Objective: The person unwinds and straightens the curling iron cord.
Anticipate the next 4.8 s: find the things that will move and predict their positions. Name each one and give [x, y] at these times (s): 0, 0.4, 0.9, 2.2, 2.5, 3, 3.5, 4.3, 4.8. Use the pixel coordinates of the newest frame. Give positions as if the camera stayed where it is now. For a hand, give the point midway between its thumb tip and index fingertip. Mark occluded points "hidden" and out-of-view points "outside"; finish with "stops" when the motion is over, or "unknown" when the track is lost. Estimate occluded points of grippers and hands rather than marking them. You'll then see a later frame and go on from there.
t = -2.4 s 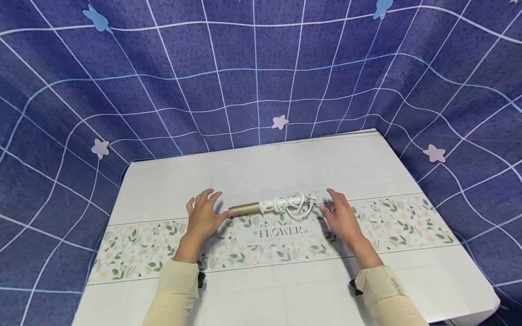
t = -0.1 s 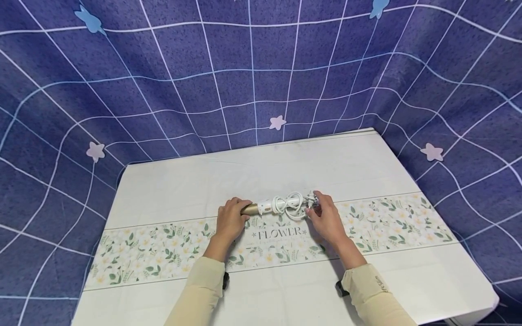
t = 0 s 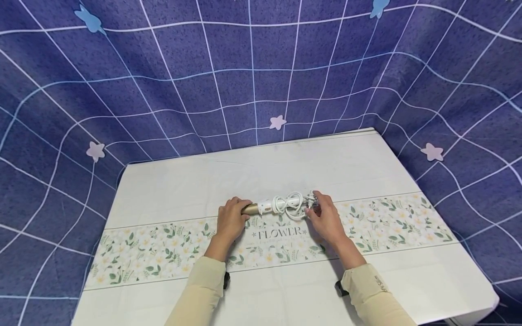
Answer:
right hand: [305, 200] [304, 200] [304, 199] [304, 192] [305, 191] [305, 191] [307, 189] [315, 184] [316, 185]

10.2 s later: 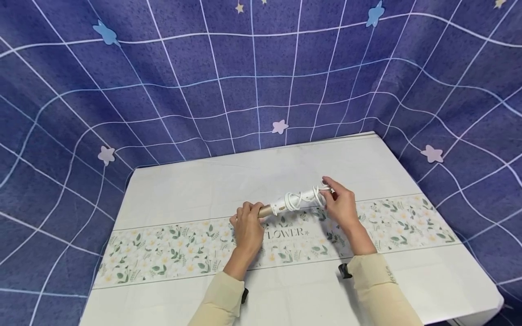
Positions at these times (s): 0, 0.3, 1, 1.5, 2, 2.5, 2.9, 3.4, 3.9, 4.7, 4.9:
right hand: [316, 183] [319, 182] [323, 180] [324, 182] [325, 180] [326, 177] [326, 175] [326, 177] [326, 179] [323, 179] [322, 177]

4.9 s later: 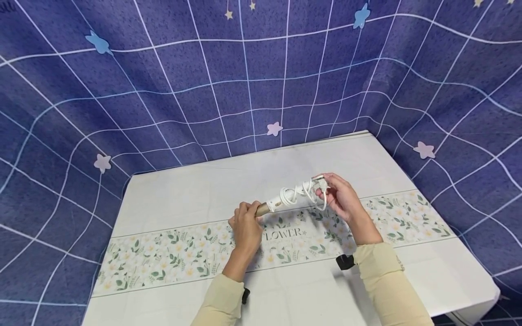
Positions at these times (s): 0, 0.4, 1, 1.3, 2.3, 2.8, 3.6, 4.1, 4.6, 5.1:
white and gold curling iron with cord: [275, 203] [271, 197] [267, 198] [264, 203] [249, 205] [245, 203] stops
left hand: [256, 211] [253, 208] [250, 208] [246, 212] [230, 216] [226, 215] stops
right hand: [316, 176] [314, 180] [322, 180] [325, 178] [345, 172] [346, 176] [344, 181] [346, 184] [354, 180] [347, 175]

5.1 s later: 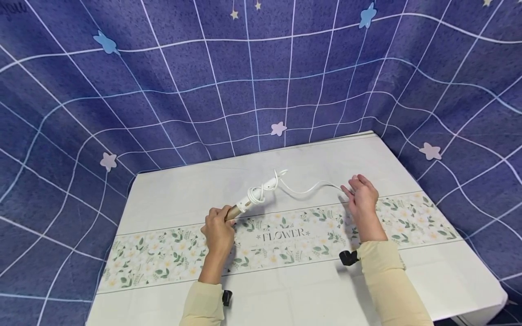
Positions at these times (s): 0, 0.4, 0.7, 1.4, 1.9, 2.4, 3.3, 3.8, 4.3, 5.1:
white and gold curling iron with cord: [246, 202] [246, 202] [247, 201] [247, 201] [248, 201] [248, 209] [239, 211] [236, 215] [224, 210] [219, 207]
left hand: [229, 213] [229, 213] [229, 213] [230, 212] [230, 214] [229, 218] [219, 222] [214, 225] [203, 225] [199, 223]
right hand: [351, 175] [334, 177] [320, 184] [299, 195] [296, 190] [310, 175] [336, 168] [345, 164] [351, 165] [339, 172]

